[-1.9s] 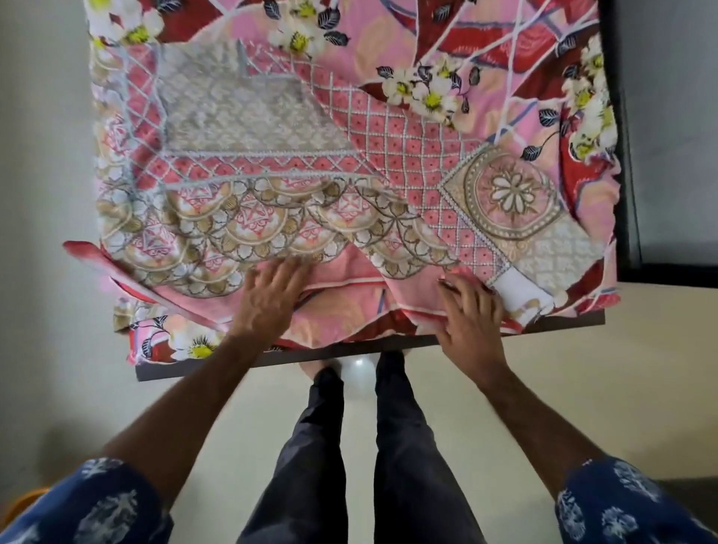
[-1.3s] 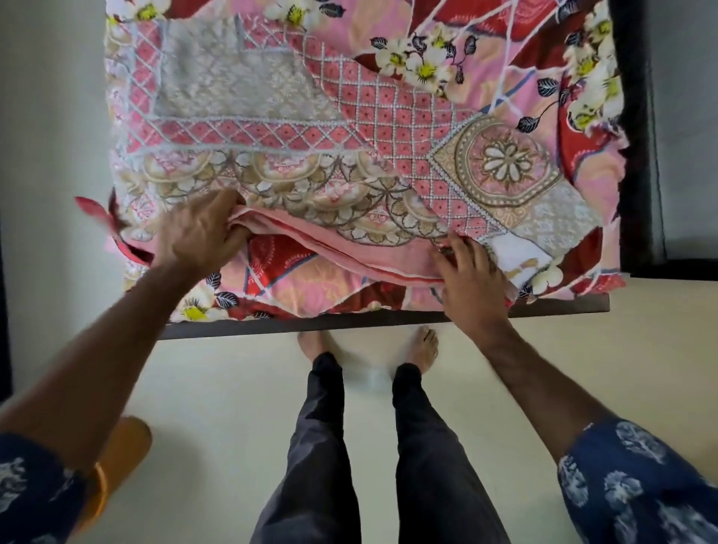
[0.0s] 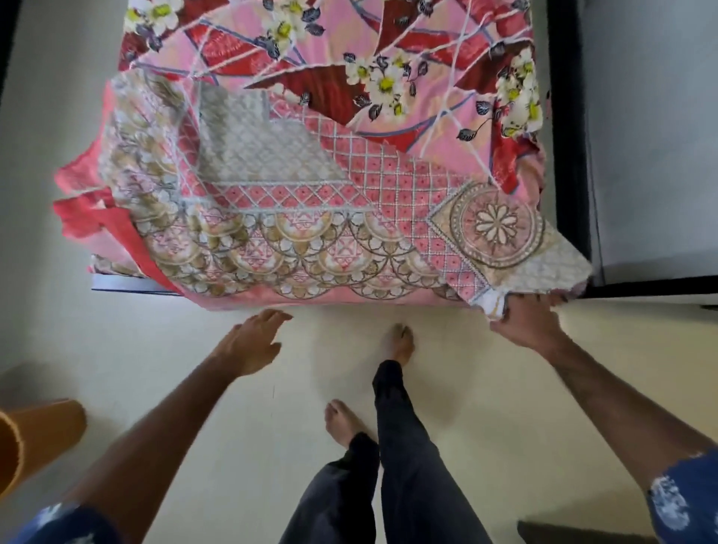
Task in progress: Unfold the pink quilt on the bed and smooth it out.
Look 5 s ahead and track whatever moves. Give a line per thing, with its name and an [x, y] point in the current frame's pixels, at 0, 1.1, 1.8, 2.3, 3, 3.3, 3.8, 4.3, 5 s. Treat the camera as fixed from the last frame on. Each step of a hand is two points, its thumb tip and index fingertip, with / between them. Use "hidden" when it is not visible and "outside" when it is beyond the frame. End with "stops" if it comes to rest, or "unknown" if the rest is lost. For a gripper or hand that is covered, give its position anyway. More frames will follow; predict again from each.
pink patterned quilt: [325, 207] [377, 169] [334, 174] [345, 195] [239, 167] [210, 167] [238, 184] [228, 163] [192, 168]
left hand: [276, 345]/[287, 313] [400, 94]/[409, 101] [395, 184]/[396, 144] [322, 189]/[303, 149] [96, 230]/[51, 216] [76, 237]/[75, 237] [49, 303]/[48, 306] [65, 174]/[61, 169] [30, 139]/[52, 117]
right hand: [482, 323]/[496, 314] [625, 146]/[626, 146] [490, 176]/[487, 143] [449, 171]/[459, 150] [100, 269]/[114, 228] [112, 268]/[87, 227] [91, 328]/[68, 302] [120, 193]/[108, 190] [133, 185]/[149, 187]

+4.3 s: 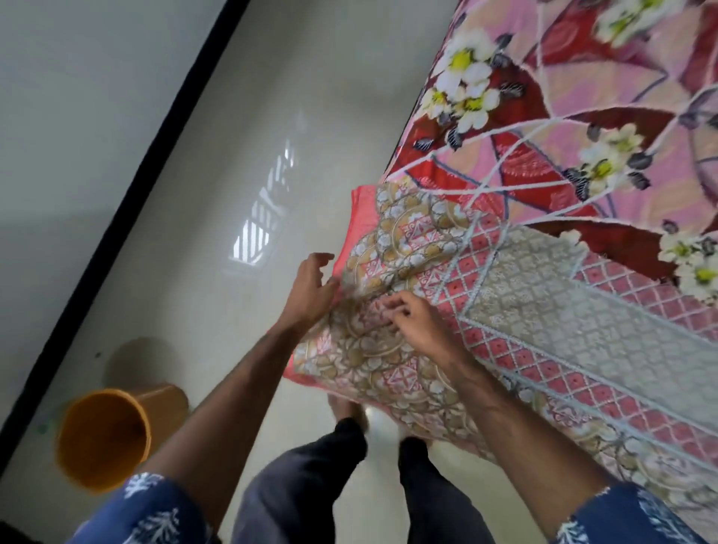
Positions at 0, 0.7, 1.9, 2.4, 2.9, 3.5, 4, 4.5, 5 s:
pink patterned quilt: [550, 359] [496, 337] [475, 321] [456, 306] [434, 345] [461, 324] [471, 320] [496, 334] [526, 364]
left hand: [344, 274]/[331, 257] [318, 221]/[343, 201] [387, 220]/[399, 203] [370, 184]/[379, 195] [347, 213]/[375, 219] [347, 175]/[353, 173] [358, 226]/[398, 240] [355, 254]/[429, 265] [389, 273]/[437, 262]
right hand: [389, 313]/[379, 306] [390, 294]/[398, 295] [308, 334]/[299, 373] [301, 353]/[311, 334] [265, 435]/[280, 435] [266, 349]/[263, 347] [321, 317]/[337, 351] [381, 309]/[416, 348] [370, 304]/[407, 285]

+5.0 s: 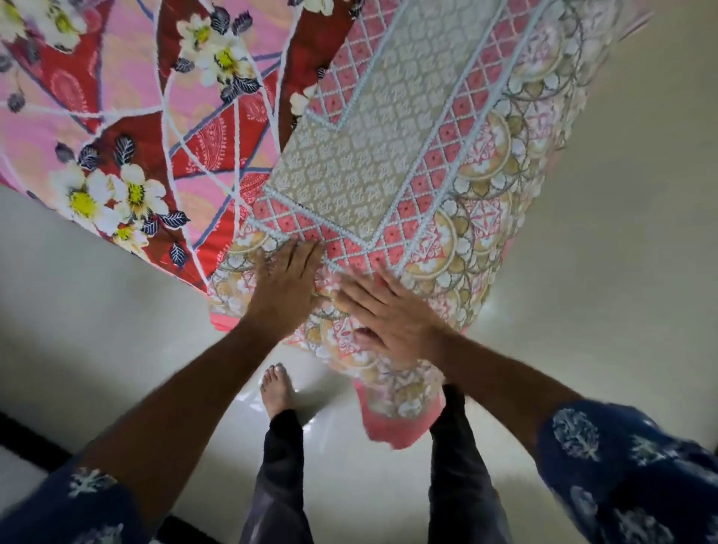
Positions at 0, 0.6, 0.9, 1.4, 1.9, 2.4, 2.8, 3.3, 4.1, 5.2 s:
pink patterned quilt: [432, 168] [437, 156] [439, 144] [435, 138] [448, 103] [461, 75] [471, 51] [482, 43] [491, 25] [472, 89]
left hand: [324, 304]/[315, 249] [323, 292]/[316, 244] [321, 300]/[313, 241] [354, 230]/[316, 209] [448, 87]/[401, 68] outside outside outside outside outside
right hand: [355, 332]/[337, 288] [430, 238]/[420, 190] [467, 171]/[454, 121] [458, 118]/[429, 75] [491, 33]/outside outside outside outside outside outside

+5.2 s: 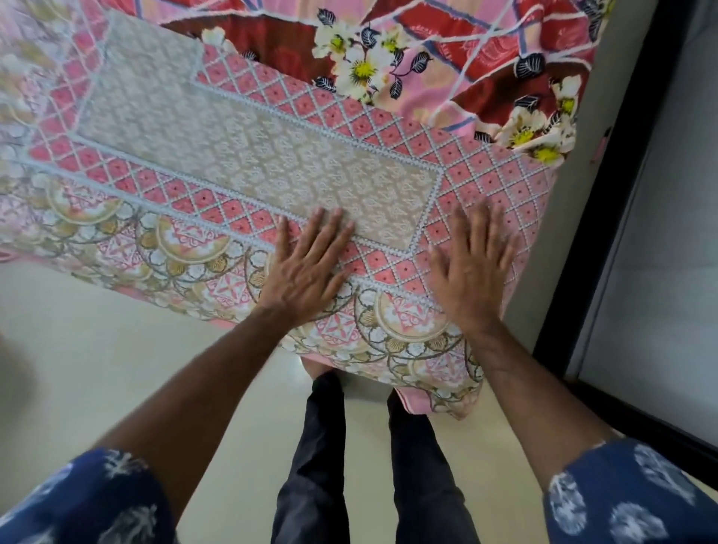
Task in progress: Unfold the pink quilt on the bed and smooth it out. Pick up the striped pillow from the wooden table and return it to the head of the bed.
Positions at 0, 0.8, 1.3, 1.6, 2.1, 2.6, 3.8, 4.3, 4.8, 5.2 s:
left hand: [348, 268]/[346, 222] [313, 364]/[330, 321] outside/[15, 475] outside unknown
right hand: [433, 242]/[464, 202] [379, 399]/[369, 344] [253, 540]/[227, 449] outside unknown

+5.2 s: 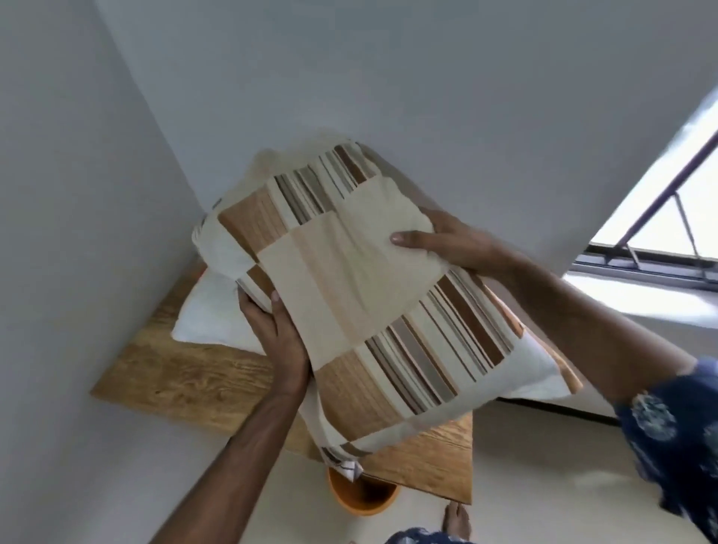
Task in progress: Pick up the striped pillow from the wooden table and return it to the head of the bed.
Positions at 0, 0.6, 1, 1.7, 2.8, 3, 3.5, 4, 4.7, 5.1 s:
brown and cream striped pillow: [359, 292] outside outside outside hidden hidden hidden hidden hidden hidden
left hand: [274, 290]/[241, 279] [688, 324]/[660, 324] outside outside unknown
right hand: [393, 239]/[389, 224] outside outside outside unknown

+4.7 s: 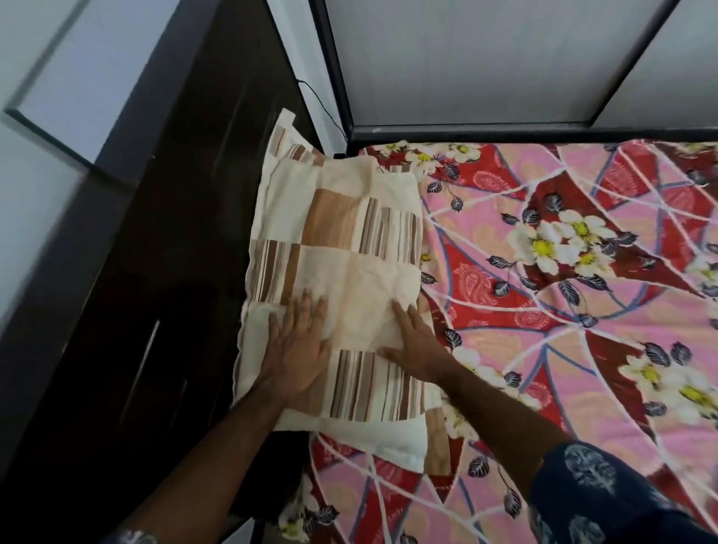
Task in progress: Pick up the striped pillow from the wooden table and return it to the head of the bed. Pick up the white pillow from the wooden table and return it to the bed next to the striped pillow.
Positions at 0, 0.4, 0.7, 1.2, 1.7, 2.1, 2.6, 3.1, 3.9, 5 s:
left hand: [330, 336]/[322, 292] [461, 390]/[462, 328] outside unknown
right hand: [377, 348]/[398, 298] [537, 399]/[564, 322] outside unknown

